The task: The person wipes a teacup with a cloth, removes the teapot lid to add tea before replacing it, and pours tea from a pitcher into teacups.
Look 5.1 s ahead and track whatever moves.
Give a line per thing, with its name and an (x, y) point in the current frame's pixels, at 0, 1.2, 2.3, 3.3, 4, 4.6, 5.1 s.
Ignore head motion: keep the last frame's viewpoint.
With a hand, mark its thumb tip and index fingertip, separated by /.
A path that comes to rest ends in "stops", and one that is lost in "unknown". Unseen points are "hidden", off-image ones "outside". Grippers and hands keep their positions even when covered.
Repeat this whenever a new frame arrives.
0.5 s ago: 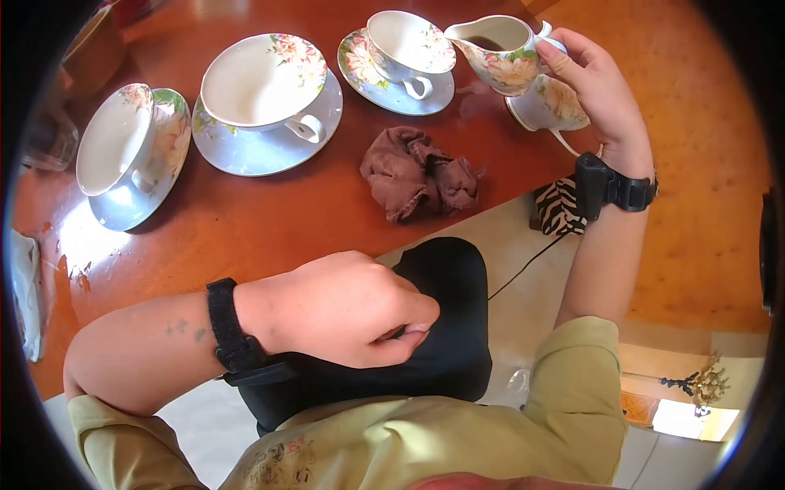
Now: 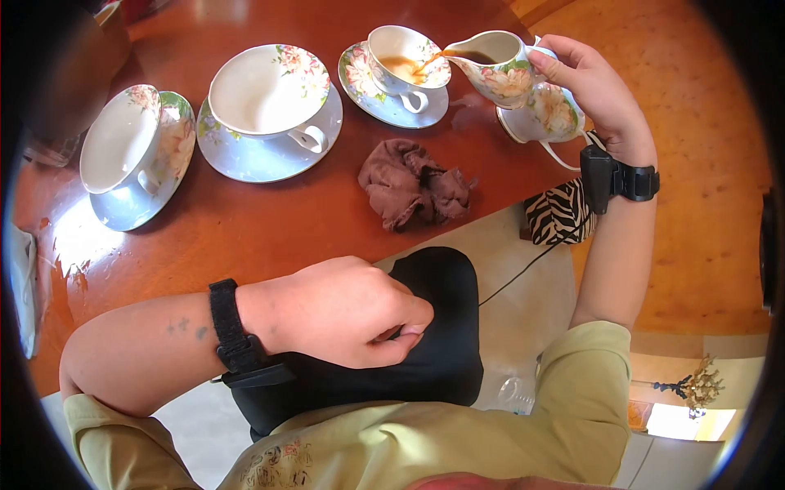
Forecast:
small floral porcelain pitcher: (500, 70) (502, 75) (377, 19) (373, 23) (175, 37) (133, 52) (133, 54)
left hand: (403, 340)/(397, 337) (406, 340)/(397, 335) (403, 340)/(390, 334) (398, 340)/(389, 335) (391, 344)/(382, 339) (383, 347)/(379, 338) (383, 348)/(381, 339)
right hand: (530, 54)/(524, 56) (551, 76)/(534, 74) outside outside outside (125, 11)/outside (133, 14)/outside

